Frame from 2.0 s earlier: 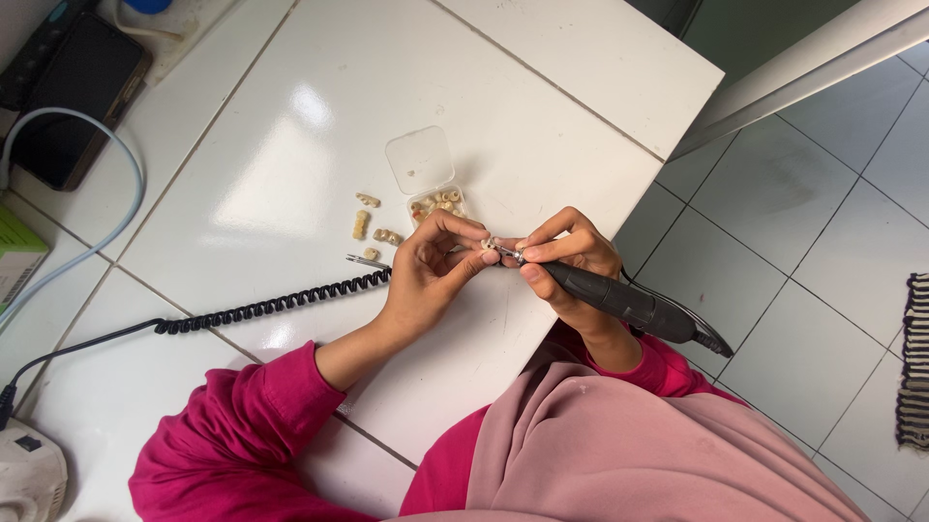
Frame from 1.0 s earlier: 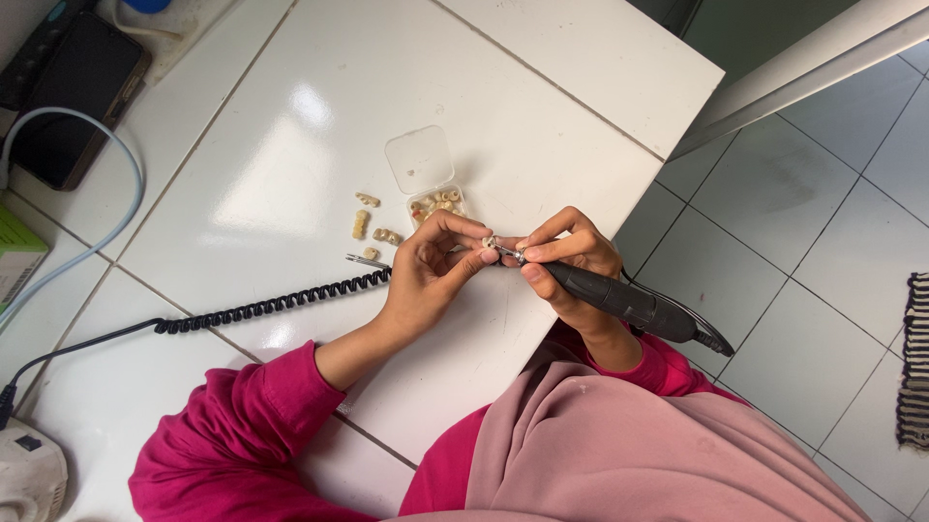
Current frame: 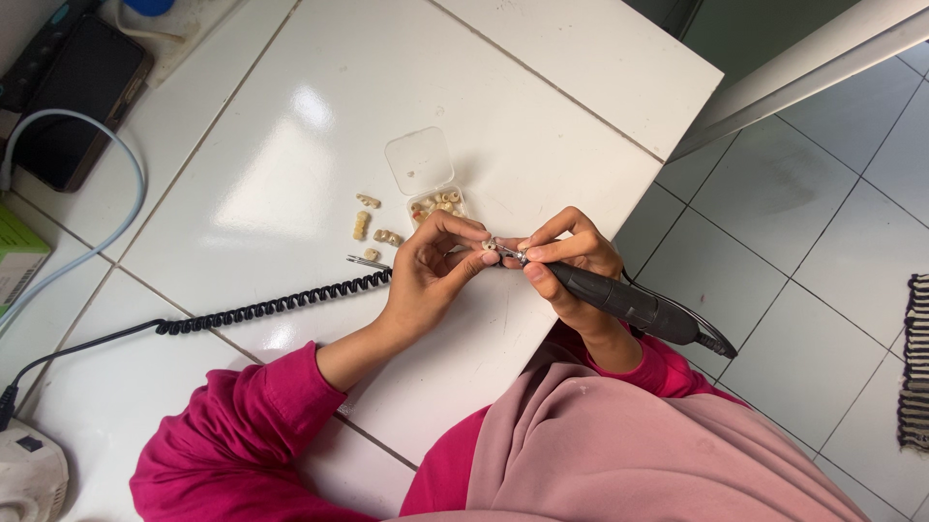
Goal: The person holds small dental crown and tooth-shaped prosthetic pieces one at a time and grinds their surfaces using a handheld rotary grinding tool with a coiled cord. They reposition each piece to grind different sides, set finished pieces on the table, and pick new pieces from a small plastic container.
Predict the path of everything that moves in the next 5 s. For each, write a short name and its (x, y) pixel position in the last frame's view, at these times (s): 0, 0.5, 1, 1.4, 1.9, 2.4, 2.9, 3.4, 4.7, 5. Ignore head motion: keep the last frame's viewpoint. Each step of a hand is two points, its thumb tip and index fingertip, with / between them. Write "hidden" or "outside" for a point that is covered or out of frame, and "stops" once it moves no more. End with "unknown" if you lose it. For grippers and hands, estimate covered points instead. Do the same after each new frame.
black handheld rotary grinder: (620, 300) (630, 299) (623, 301) (623, 306) (626, 304) (628, 308) (629, 307) (642, 300) (648, 302) (649, 304)
small ivory dental crown: (489, 244) (494, 244) (492, 242) (492, 246) (492, 248) (495, 249) (496, 249) (501, 248) (506, 253) (509, 256)
left hand: (488, 259)/(482, 239) (490, 256)/(494, 234) (486, 253)/(497, 233) (487, 256)/(496, 238) (486, 257)/(495, 237) (490, 260)/(494, 240) (490, 258)/(491, 238) (499, 261)/(496, 239) (502, 263)/(502, 249) (504, 265)/(502, 251)
right hand: (529, 261)/(537, 250) (543, 259)/(548, 248) (537, 265)/(542, 256) (532, 268)/(540, 261) (535, 268)/(541, 259) (535, 268)/(543, 261) (536, 269)/(542, 260) (552, 265)/(557, 251) (556, 273)/(561, 260) (557, 271)/(563, 258)

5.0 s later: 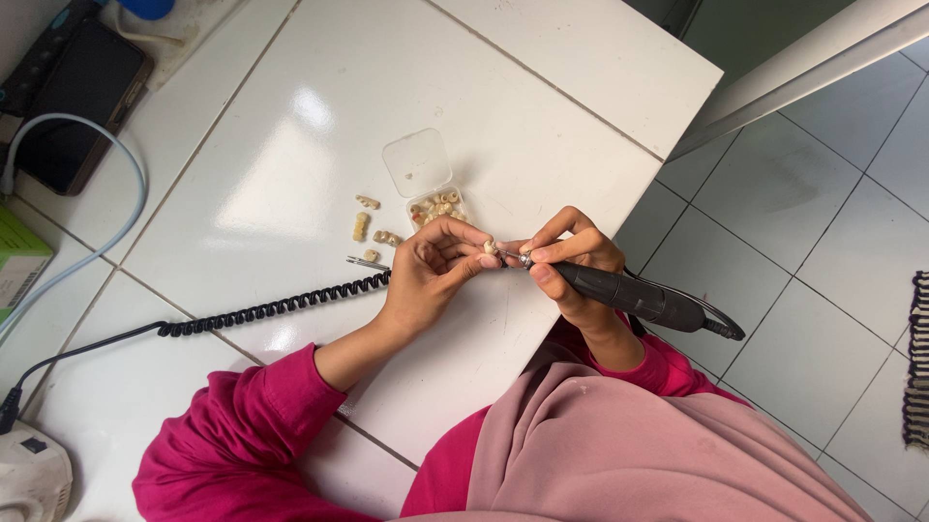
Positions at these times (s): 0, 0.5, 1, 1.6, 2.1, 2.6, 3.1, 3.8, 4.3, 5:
black handheld rotary grinder: (626, 293) (626, 296) (626, 299) (629, 298) (639, 296) (642, 294) (641, 296) (644, 292) (646, 284) (649, 282)
small ivory dental crown: (491, 246) (491, 247) (491, 248) (491, 246) (501, 249) (505, 248) (504, 249) (505, 246) stops
left hand: (486, 256)/(484, 242) (488, 260)/(484, 244) (487, 260)/(483, 244) (489, 260)/(485, 239) (498, 261)/(502, 238) (500, 256)/(504, 237) (499, 256)/(501, 239) (501, 253)/(502, 237) (503, 249)/(507, 231) (506, 249)/(509, 231)
right hand: (536, 261)/(542, 248) (538, 262)/(543, 249) (538, 264)/(544, 253) (546, 262)/(551, 249) (555, 264)/(562, 251) (554, 262)/(559, 251) (550, 262)/(556, 253) (553, 259)/(558, 250) (554, 255)/(559, 244) (559, 253)/(564, 244)

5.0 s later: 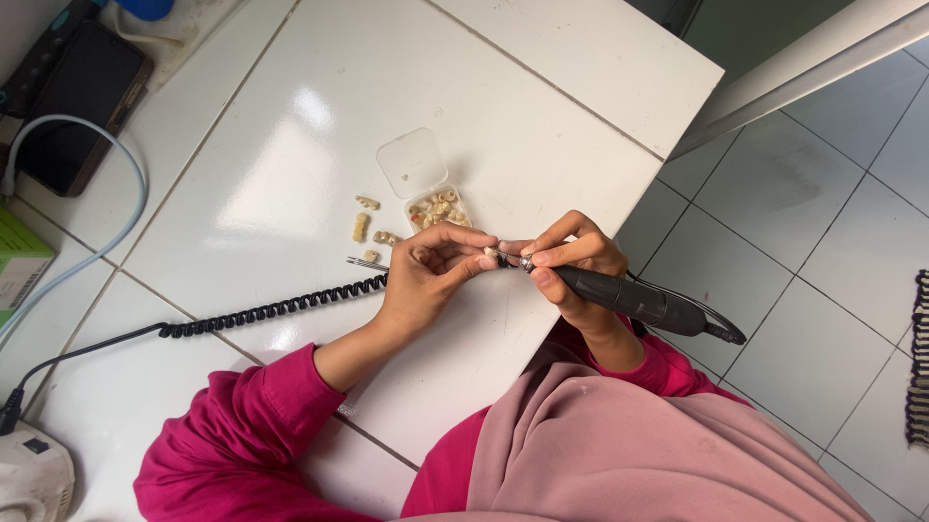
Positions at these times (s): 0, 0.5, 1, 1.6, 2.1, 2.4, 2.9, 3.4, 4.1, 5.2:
black handheld rotary grinder: (626, 296) (626, 296) (632, 296) (631, 297) (571, 252) (577, 246) (571, 248) (574, 249) (571, 252) (573, 257)
small ivory dental crown: (491, 252) (491, 250) (496, 250) (497, 250) (448, 213) stops
left hand: (487, 260)/(491, 242) (487, 258)/(489, 241) (492, 258)/(494, 240) (493, 254)/(493, 240) (445, 223)/(445, 207) (448, 217)/(452, 200) (445, 217)/(447, 202) (444, 220)/(450, 198) (445, 219)/(449, 201) (453, 224)/(461, 195)
right hand: (537, 266)/(543, 257) (535, 266)/(541, 257) (549, 266)/(553, 255) (540, 266)/(549, 257) (486, 225)/(495, 216) (492, 220)/(500, 209) (484, 220)/(493, 211) (491, 219)/(497, 209) (486, 221)/(492, 214) (496, 230)/(499, 216)

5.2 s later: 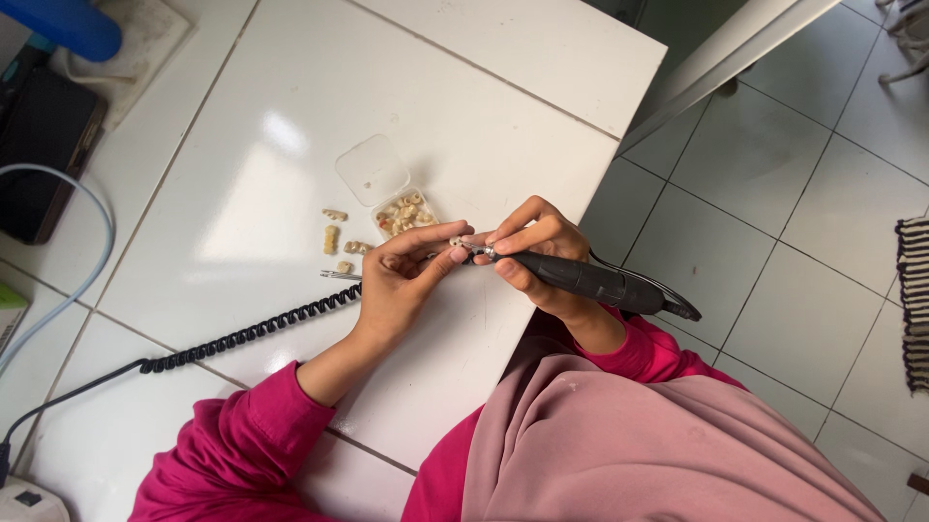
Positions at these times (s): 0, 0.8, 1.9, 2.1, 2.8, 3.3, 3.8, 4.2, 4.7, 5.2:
left hand: (456, 254)/(461, 224) (449, 253)/(449, 239) (448, 254)/(454, 233) (453, 256)/(452, 236) (456, 260)/(458, 238) (456, 261)/(458, 239) (451, 254)/(461, 231) stops

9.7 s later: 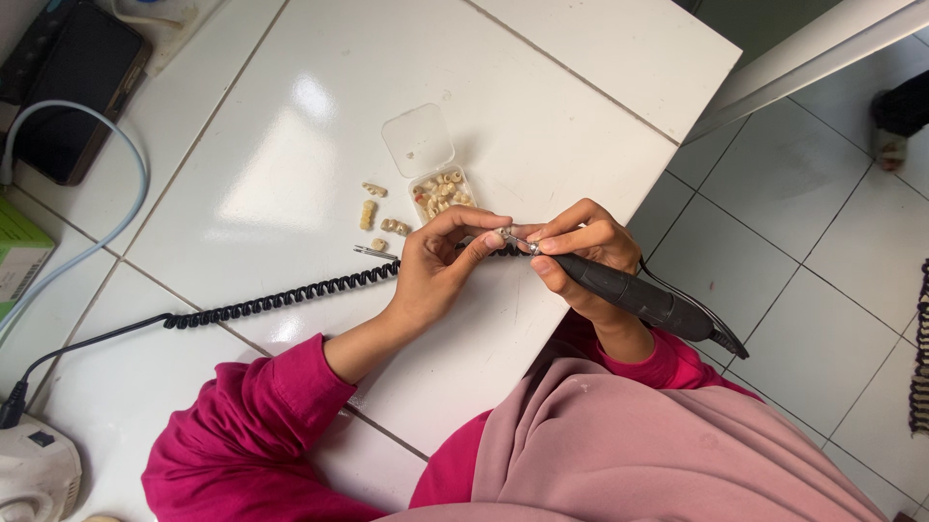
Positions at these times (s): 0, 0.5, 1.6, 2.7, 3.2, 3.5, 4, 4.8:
black handheld rotary grinder: (630, 293) (631, 288) (626, 293) (625, 294) (627, 298) (627, 298) (631, 296) (606, 309)
right hand: (534, 256)/(548, 244) (537, 251)/(549, 239) (533, 254)/(545, 246) (541, 265)/(547, 240) (547, 271)/(549, 241) (553, 271)/(556, 236) (555, 261)/(562, 234) (538, 292)/(543, 249)

